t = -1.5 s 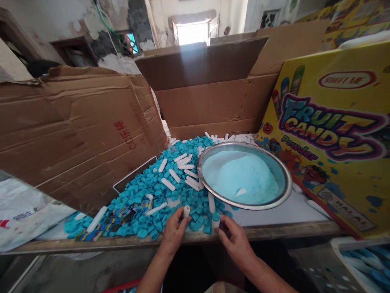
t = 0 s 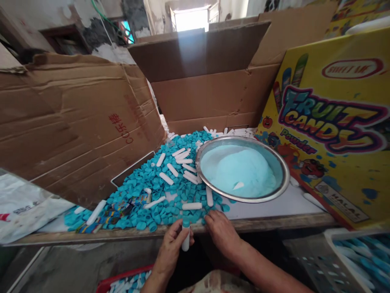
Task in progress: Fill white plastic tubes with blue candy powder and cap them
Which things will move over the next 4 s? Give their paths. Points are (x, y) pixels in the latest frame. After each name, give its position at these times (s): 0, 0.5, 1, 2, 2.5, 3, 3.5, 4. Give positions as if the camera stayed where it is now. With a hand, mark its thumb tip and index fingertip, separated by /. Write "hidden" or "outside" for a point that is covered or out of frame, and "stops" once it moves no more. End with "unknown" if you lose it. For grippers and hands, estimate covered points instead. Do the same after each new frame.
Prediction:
white tube with blue top: (186, 237) (201, 240) (197, 237) (206, 237) (211, 239) (215, 241) (207, 241) (204, 237)
blue plastic cap: hidden hidden hidden hidden (220, 226) (226, 234) (219, 217) hidden
left hand: (190, 226)/(190, 224) (208, 234)/(211, 237) (201, 230)/(202, 232) (212, 233)/(214, 227) (214, 234)/(217, 230) (223, 245)/(223, 250) (213, 242)/(211, 250) (209, 239)/(208, 246)
right hand: (209, 223)/(203, 223) (215, 225)/(211, 227) (235, 215)/(231, 216) (219, 230)/(214, 231) (223, 225)/(220, 229) (227, 232)/(229, 240) (224, 219)/(222, 222) (230, 211)/(227, 211)

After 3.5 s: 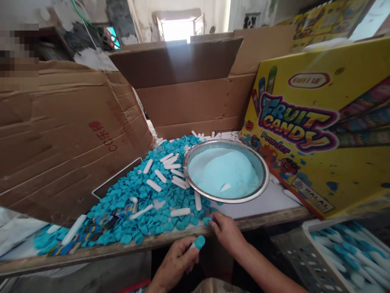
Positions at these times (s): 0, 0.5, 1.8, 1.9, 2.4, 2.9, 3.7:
white tube with blue top: (195, 247) (192, 244) (187, 241) (186, 241) (193, 230) (198, 240) (206, 251)
left hand: (201, 248)/(200, 257) (196, 246)/(196, 253) (197, 240)/(197, 238) (196, 240)/(196, 236) (201, 223)/(202, 229) (207, 243)/(209, 245) (212, 256)/(209, 268)
right hand: (212, 223)/(210, 226) (219, 214)/(216, 215) (220, 215)/(212, 209) (215, 212)/(210, 209) (206, 227)/(204, 229) (211, 232)/(213, 239) (213, 241)/(217, 246)

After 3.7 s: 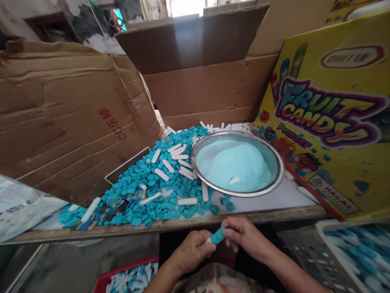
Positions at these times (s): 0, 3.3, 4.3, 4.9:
white tube with blue top: (211, 240) (236, 238) outside hidden
blue plastic cap: (220, 234) (245, 227) outside hidden
left hand: (218, 245)/(215, 256) (248, 247)/(242, 238) outside (177, 217)/(182, 205)
right hand: (220, 231)/(223, 237) (245, 233)/(245, 233) (221, 249)/(217, 239) (234, 231)/(229, 223)

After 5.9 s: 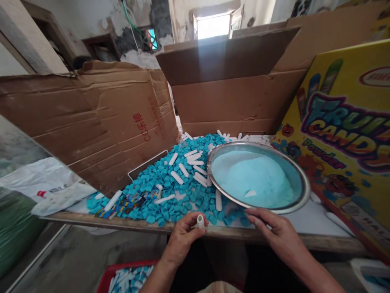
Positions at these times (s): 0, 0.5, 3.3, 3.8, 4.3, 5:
white plastic tube: (200, 222) (195, 225) hidden hidden (214, 199) (227, 186)
small white scoop: (250, 194) (250, 194) (245, 183) (245, 184) (250, 182) (250, 179)
right hand: (252, 217)/(245, 213) (267, 204)/(258, 202) (257, 188)/(248, 184) (258, 188)/(248, 185) (261, 185)/(253, 183) (262, 182)/(255, 178)

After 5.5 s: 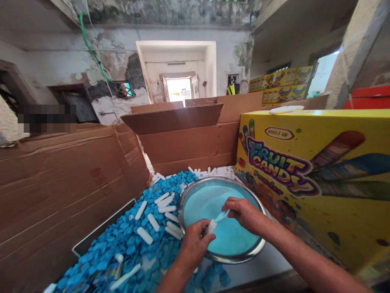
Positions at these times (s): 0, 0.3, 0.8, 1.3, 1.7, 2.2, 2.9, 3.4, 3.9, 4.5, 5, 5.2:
white plastic tube: (210, 230) (211, 228) (211, 225) (210, 226) (211, 226) (213, 226) (210, 224) (204, 226) (181, 272) outside outside outside
small white scoop: (222, 216) (217, 215) (215, 213) (214, 214) (215, 214) (224, 236) stops
blue plastic cap: hidden hidden hidden hidden hidden hidden hidden hidden hidden (211, 292) (215, 283) (225, 276)
left hand: (212, 237)/(216, 234) (213, 234)/(216, 231) (212, 233)/(213, 233) (212, 234)/(212, 233) (213, 233)/(214, 232) (215, 236)/(218, 222) (216, 236)/(217, 224) (209, 237)/(211, 224) (186, 278)/(186, 262) outside outside/(199, 289) outside/(193, 284)
right hand: (229, 214)/(221, 215) (225, 210)/(219, 216) (221, 207)/(218, 215) (221, 208)/(218, 216) (219, 210)/(218, 216) (233, 213)/(229, 199) (249, 247)/(244, 230) (241, 285)/(236, 287) (235, 285)/(222, 278) outside/(207, 285) (215, 283)/(216, 284) (223, 284)/(222, 279)

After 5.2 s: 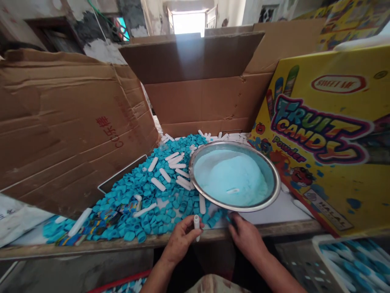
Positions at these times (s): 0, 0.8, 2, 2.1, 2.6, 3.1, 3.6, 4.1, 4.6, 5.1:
white plastic tube: (197, 226) (197, 232) (206, 236) (207, 236) (206, 242) (211, 245) (141, 281) hidden hidden hidden
white plastic tube: (183, 184) (183, 184) (183, 184) (183, 184) (183, 184) (183, 184) (183, 184) (183, 184) (183, 184) (190, 228)
blue plastic cap: hidden hidden (214, 233) (214, 233) (213, 237) (217, 242) (150, 268) hidden hidden hidden
left hand: (202, 229)/(202, 221) (203, 234)/(204, 226) (206, 244)/(210, 239) (206, 244)/(210, 239) (212, 252)/(209, 244) (217, 255)/(221, 251) (151, 287)/(149, 284) (153, 217)/(155, 209) (178, 191)/(185, 190) (197, 233)/(200, 229)
right hand: (227, 223)/(225, 220) (212, 226)/(208, 221) (213, 230)/(216, 235) (212, 232)/(217, 238) (212, 239)/(216, 243) (217, 245)/(223, 250) (204, 252)/(197, 239) (214, 250)/(209, 242) (222, 249)/(216, 243) (203, 216)/(198, 217)

